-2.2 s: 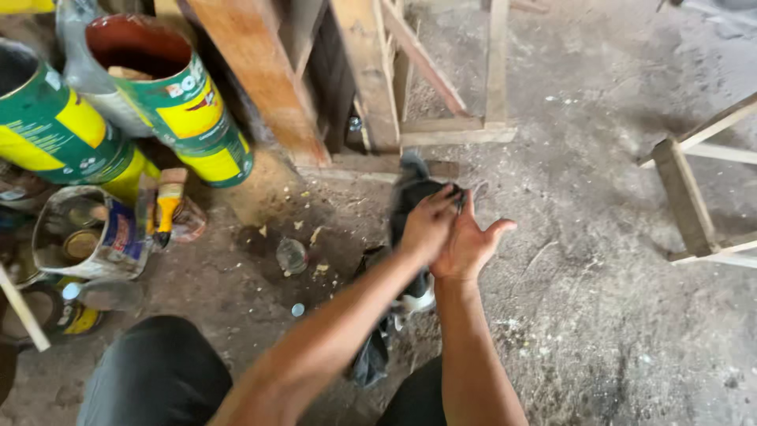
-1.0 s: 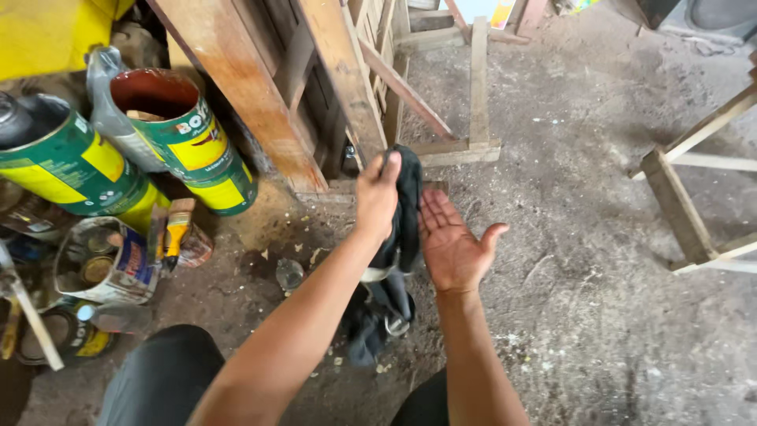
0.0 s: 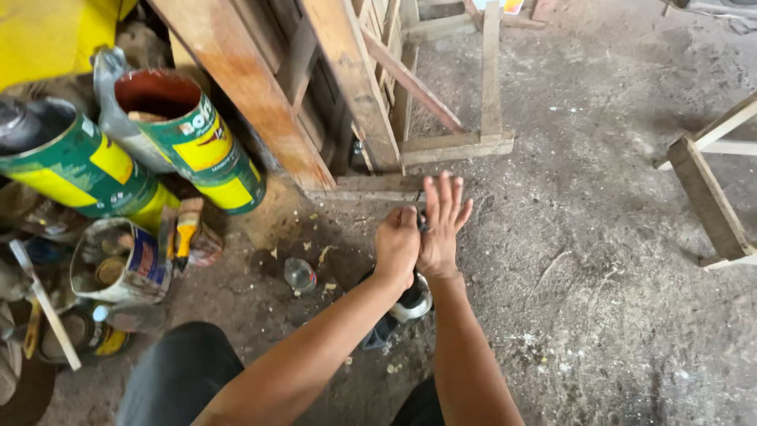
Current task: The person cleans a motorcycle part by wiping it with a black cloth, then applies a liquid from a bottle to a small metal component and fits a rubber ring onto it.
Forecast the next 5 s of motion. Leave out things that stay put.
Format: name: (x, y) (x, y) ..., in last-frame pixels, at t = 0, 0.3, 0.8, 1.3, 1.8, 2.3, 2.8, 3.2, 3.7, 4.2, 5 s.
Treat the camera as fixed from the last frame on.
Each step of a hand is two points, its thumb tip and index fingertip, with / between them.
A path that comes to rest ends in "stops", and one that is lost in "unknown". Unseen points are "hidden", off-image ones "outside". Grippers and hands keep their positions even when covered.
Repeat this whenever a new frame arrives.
black cloth: (400, 302) (380, 293) (387, 291) (382, 281) (391, 306) (401, 295) (422, 276) (413, 284) (405, 287) (412, 288) (413, 281)
small clear plastic bottle: (299, 275) (299, 275) (299, 275) (299, 275) (299, 275) (299, 275) (330, 259) (347, 243) (329, 237) (343, 250) (355, 249)
left hand: (409, 211)/(416, 220) (402, 190)/(403, 197) (438, 168)/(443, 170) (420, 164)/(427, 173) (399, 198)/(415, 203) (346, 212)/(389, 204) (345, 272)/(310, 252) (355, 262)/(341, 232) (358, 249)/(364, 220) (369, 250)/(369, 229) (367, 236)/(353, 225)
right hand: (412, 213)/(431, 178) (402, 224)/(407, 187) (463, 200)/(417, 190) (497, 216)/(414, 192) (497, 225)/(433, 185) (405, 225)/(416, 231) (449, 220)/(439, 198) (414, 213)/(418, 212) (395, 217)/(398, 226) (394, 211)/(400, 223) (428, 225)/(415, 222)

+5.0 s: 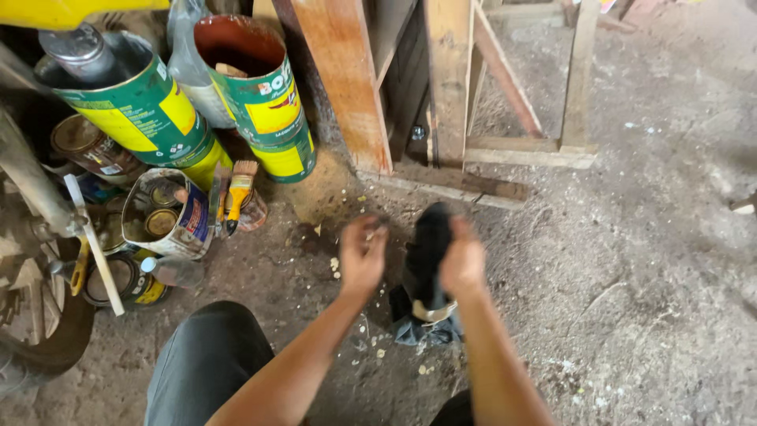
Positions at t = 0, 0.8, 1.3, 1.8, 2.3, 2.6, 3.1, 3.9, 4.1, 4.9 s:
black cloth: (426, 278) (448, 261) (440, 276) (407, 307) (411, 299) (443, 274) (416, 312) (449, 268) (431, 297) (413, 279)
small clear plastic bottle: (369, 240) (353, 259) (353, 259) (353, 259) (353, 259) (353, 259) (353, 259) (353, 259) (349, 252) (339, 232)
left hand: (383, 228)/(368, 215) (401, 210)/(448, 215) (437, 246)/(446, 229) (407, 260)/(412, 256) (401, 258)/(402, 256) (393, 269)/(437, 265) (411, 307)/(410, 297) (413, 318)/(427, 300) (394, 267)/(406, 250) (358, 240)/(333, 222)
right hand: (447, 222)/(433, 217) (405, 227)/(415, 210) (390, 238)/(383, 227) (422, 218)/(422, 218) (418, 223)/(419, 220) (489, 213)/(475, 214) (408, 234)/(414, 241) (375, 273)/(382, 267) (448, 231)/(452, 232) (424, 216)/(432, 211)

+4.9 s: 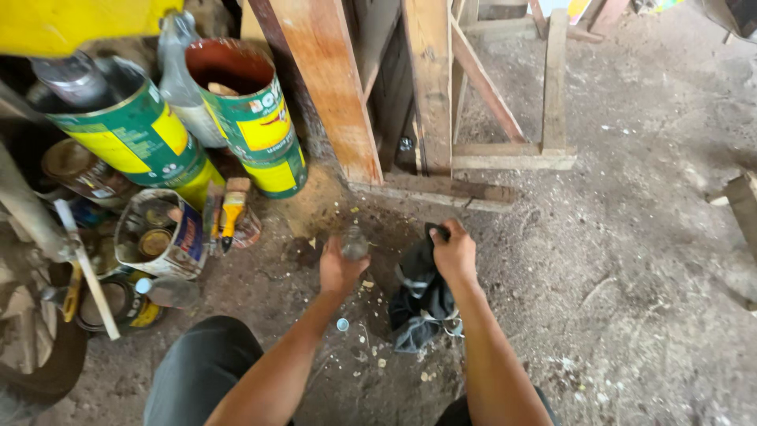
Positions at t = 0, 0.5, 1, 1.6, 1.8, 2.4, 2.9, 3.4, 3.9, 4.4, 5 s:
black cloth: (422, 293) (420, 300) (420, 302) (427, 300) (416, 289) (438, 309) (421, 317) (446, 305) (461, 287) (463, 305) (459, 287)
small clear plastic bottle: (352, 245) (374, 250) (360, 237) (370, 265) (353, 272) (391, 246) (391, 246) (391, 246) (391, 246) (391, 246) (373, 254)
light blue bottle cap: (342, 324) (342, 324) (342, 324) (342, 324) (342, 324) hidden hidden hidden (395, 307) (374, 250) (381, 251)
left hand: (367, 256)/(343, 239) (369, 268)/(384, 236) (397, 244)/(402, 217) (376, 285)/(367, 256) (367, 285)/(352, 261) (409, 246)/(429, 233) (429, 230)/(437, 235) (440, 237)/(456, 245) (397, 314)/(393, 298) (376, 258)/(377, 250) (393, 260)/(399, 255)
right hand: (431, 231)/(439, 227) (420, 232)/(418, 236) (427, 226)/(417, 233) (420, 231)/(418, 239) (439, 230)/(432, 227) (412, 244)/(407, 231) (445, 235)/(436, 238) (441, 218)/(457, 206) (470, 241)/(470, 223) (415, 262)/(430, 263) (395, 260)/(398, 261)

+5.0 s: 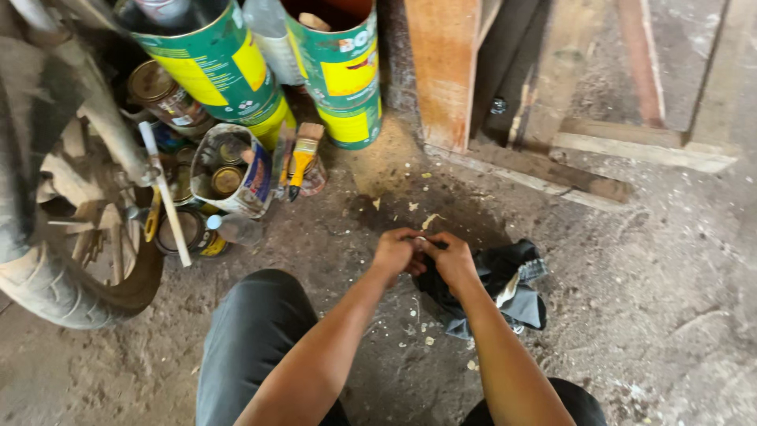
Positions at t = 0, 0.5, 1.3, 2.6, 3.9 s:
black cloth: (491, 284) (490, 287) (497, 285) (471, 283) hidden
small clear plastic bottle: (418, 253) (401, 265) (403, 267) hidden hidden
right hand: (422, 243)/(424, 243) (427, 248)/(427, 252) (428, 248)/(433, 249) (432, 245)/(427, 216) unknown

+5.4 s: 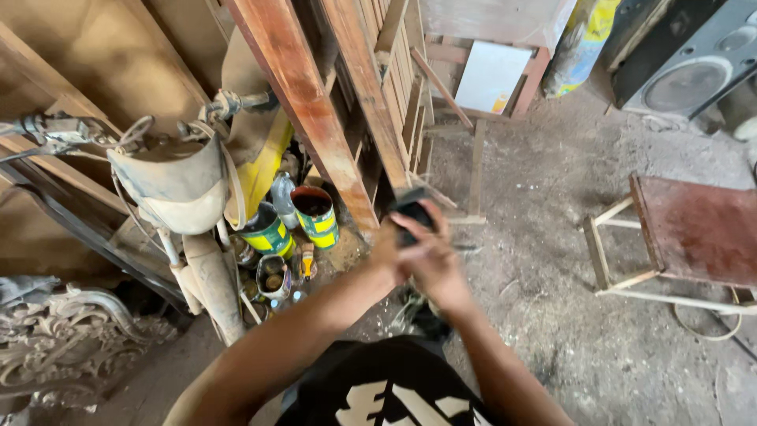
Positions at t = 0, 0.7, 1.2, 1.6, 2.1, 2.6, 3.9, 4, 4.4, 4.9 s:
black cloth: (414, 231) (391, 286) (404, 285) (403, 267) (430, 306) (402, 247) (495, 230) (463, 241) (430, 254) (428, 215)
left hand: (420, 239)/(428, 242) (402, 135)/(401, 128) (415, 169)/(424, 179) (444, 192)/(440, 197) (412, 200)/(432, 209) (501, 306)/(513, 303) (494, 203)/(501, 171) (472, 209)/(478, 184) (455, 182)/(447, 170) (415, 274)/(410, 245)
right hand: (438, 244)/(423, 243) (431, 212)/(419, 210) (507, 226)/(425, 205) (512, 224)/(433, 211) (442, 171)/(447, 148) (405, 205)/(405, 179) (442, 207)/(433, 197) (436, 241)/(382, 229) (378, 268)/(374, 261) (473, 135)/(460, 131)

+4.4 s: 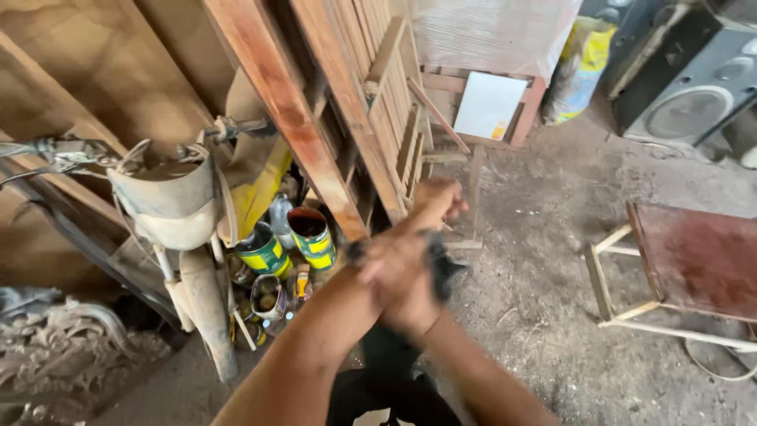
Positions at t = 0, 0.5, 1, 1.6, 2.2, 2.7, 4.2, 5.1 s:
black cloth: (432, 266) (433, 228) (82, 229) (230, 215) outside hidden hidden hidden
left hand: (464, 195)/(457, 182) (414, 284)/(412, 254) (53, 142)/(27, 137) (163, 181)/(163, 166) outside outside (349, 259)/(350, 260) (416, 343)/(412, 346)
right hand: (378, 274)/(375, 267) (487, 153)/(474, 148) (311, 305)/(319, 282) (241, 220)/(255, 197) (306, 244)/(318, 216) (375, 292)/(388, 282) (377, 348)/(377, 348) (441, 346)/(441, 328)

